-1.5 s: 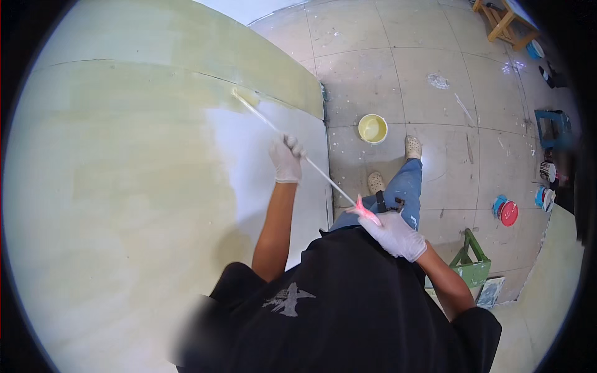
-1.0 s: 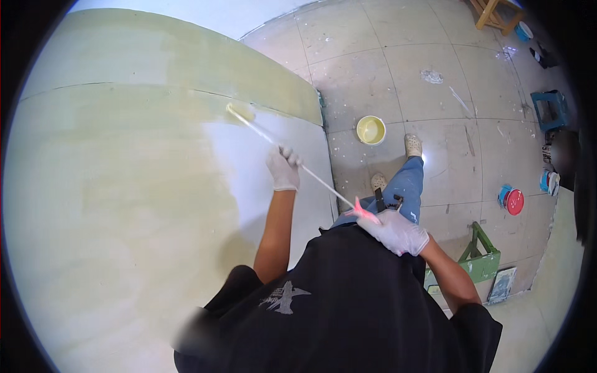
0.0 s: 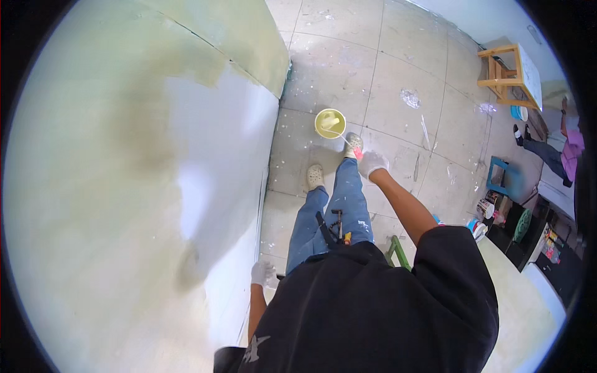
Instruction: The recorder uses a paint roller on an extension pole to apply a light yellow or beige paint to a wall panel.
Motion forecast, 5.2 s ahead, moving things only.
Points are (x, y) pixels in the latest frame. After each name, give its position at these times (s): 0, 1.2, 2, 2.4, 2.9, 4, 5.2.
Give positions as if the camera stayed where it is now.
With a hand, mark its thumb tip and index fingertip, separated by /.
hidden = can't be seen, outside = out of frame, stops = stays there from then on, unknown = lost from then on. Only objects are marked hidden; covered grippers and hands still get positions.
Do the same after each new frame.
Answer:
long paint roller with pink handle: (343, 138) (324, 123) (329, 127) (325, 131) (337, 126) (341, 124) (334, 141)
left hand: (266, 260)/(269, 260) (298, 288)/(304, 288) (294, 285)/(301, 286) (300, 289)/(306, 289) (316, 283)/(323, 282) (334, 271)/(340, 270) (321, 283)/(328, 283)
right hand: (358, 160)/(365, 163) (330, 132)/(331, 132) (341, 147)/(343, 148) (332, 142)/(338, 140) (346, 134)/(349, 139) (340, 133)/(345, 134) (341, 157)/(343, 157)

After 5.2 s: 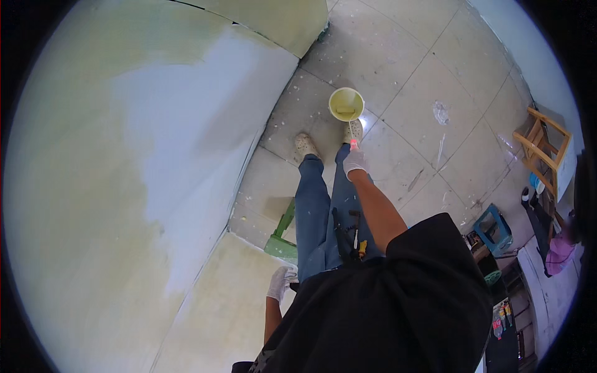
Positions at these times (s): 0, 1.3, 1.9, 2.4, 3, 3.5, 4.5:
long paint roller with pink handle: (352, 132) (374, 143) (337, 77) (316, 84) (333, 104) (317, 90) (340, 122)
left hand: (284, 266)/(291, 267) (333, 232)/(339, 233) (381, 246)/(386, 243) (418, 257)/(422, 254) (404, 245)/(409, 241) (412, 251)/(418, 248) (373, 234)/(377, 230)
right hand: (352, 152)/(353, 152) (396, 170)/(401, 177) (347, 81)/(359, 86) (324, 89)/(335, 91) (361, 116)/(369, 118) (333, 99)/(341, 101) (384, 145)/(391, 146)

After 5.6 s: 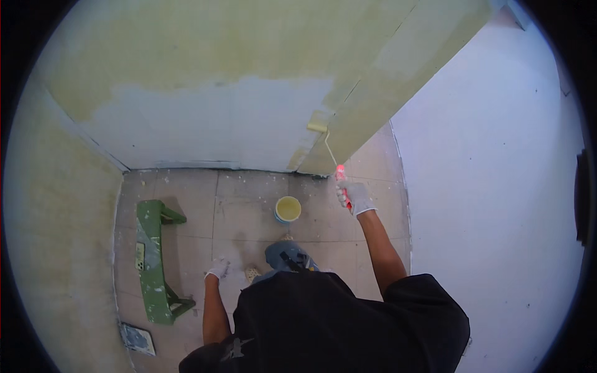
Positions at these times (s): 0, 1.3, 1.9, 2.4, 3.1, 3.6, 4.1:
long paint roller with pink handle: (335, 160) (300, 180) (301, 146) (297, 142) (305, 138) (304, 137) (298, 138)
left hand: (229, 260)/(230, 261) (303, 177)/(298, 172) (313, 143)/(311, 138) (311, 136)/(309, 132) (323, 136)/(320, 131) (320, 138)/(317, 131) (311, 135)/(309, 131)
right hand: (337, 182)/(339, 186) (280, 230)/(269, 243) (275, 168)/(259, 180) (261, 162)/(254, 177) (272, 154)/(265, 161) (269, 154)/(260, 162) (266, 163)/(250, 181)

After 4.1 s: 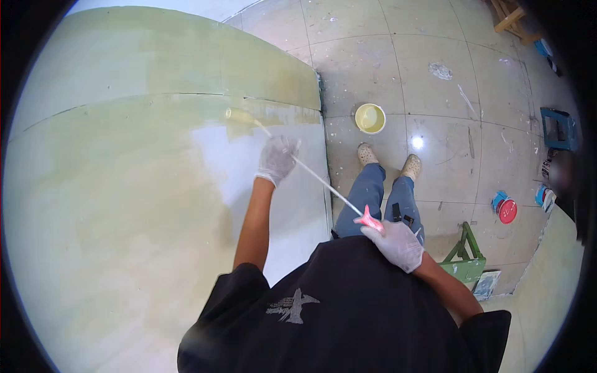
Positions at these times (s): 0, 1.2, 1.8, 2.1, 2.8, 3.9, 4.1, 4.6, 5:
long paint roller with pink handle: (312, 173) (310, 197) (308, 216) (299, 166) (292, 160) (307, 239) (283, 192) (308, 267) (359, 210)
left hand: (296, 144)/(290, 147) (283, 162)/(271, 166) (276, 176)/(272, 176) (268, 123)/(260, 131) (256, 113)/(249, 117) (259, 201)/(256, 200) (238, 127)/(229, 137) (235, 203)/(234, 209) (330, 177)/(324, 182)
right hand: (365, 230)/(382, 235) (375, 254)/(395, 251) (379, 276)/(398, 270) (365, 232)/(378, 234) (360, 234)/(388, 234) (399, 290)/(429, 282) (384, 269)/(405, 260) (401, 318)/(425, 305) (438, 266)/(445, 256)

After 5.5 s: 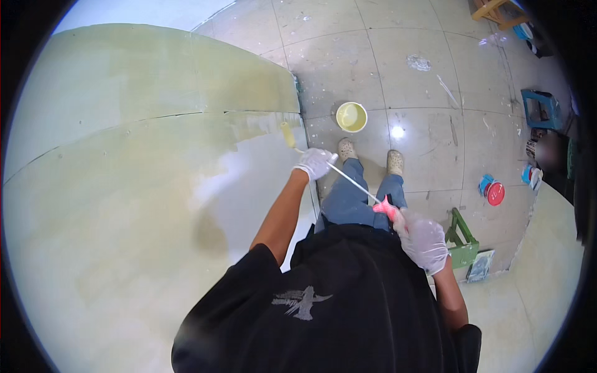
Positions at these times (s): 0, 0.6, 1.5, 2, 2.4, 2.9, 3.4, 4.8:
long paint roller with pink handle: (347, 177) (295, 133) (304, 116) (313, 120) (322, 122) (301, 135) (306, 134) (322, 122)
left hand: (336, 157)/(326, 164) (291, 118)/(291, 129) (292, 124)/(289, 133) (286, 122)/(282, 130) (290, 120)/(286, 129) (285, 125)/(284, 131) (300, 133)/(295, 140) (317, 124)/(314, 129)
right hand: (393, 226)/(402, 226) (316, 144)/(324, 135) (337, 96)/(337, 91) (379, 104)/(372, 83) (381, 113)/(377, 94) (349, 141)/(351, 131) (344, 139)/(350, 145) (332, 120)/(338, 126)

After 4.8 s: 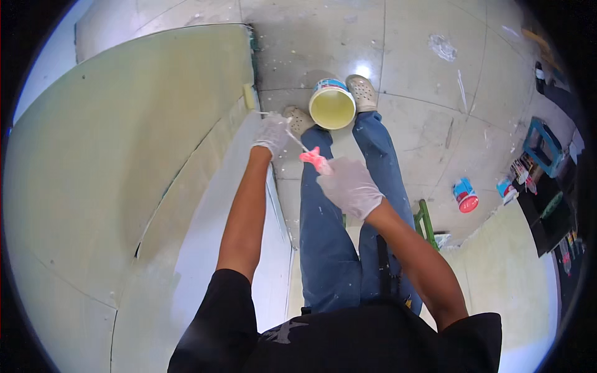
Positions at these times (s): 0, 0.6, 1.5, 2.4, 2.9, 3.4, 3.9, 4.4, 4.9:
long paint roller with pink handle: (294, 138) (299, 214) (312, 174) (323, 171) (350, 155) (339, 164) (318, 145) (298, 121) (295, 120)
left hand: (283, 121)/(277, 124) (276, 158)/(268, 166) (298, 147)/(292, 156) (314, 150)/(308, 149) (358, 205)/(373, 200) (375, 210)/(376, 205) (359, 180)/(356, 179) (337, 148)/(334, 147) (334, 147)/(334, 142)
right hand: (316, 174)/(323, 177) (360, 303)/(366, 264) (374, 236)/(378, 225) (359, 226)/(368, 227) (366, 204)/(363, 188) (368, 197)/(373, 198) (320, 141)/(325, 151) (298, 118)/(305, 128) (296, 121)/(305, 130)

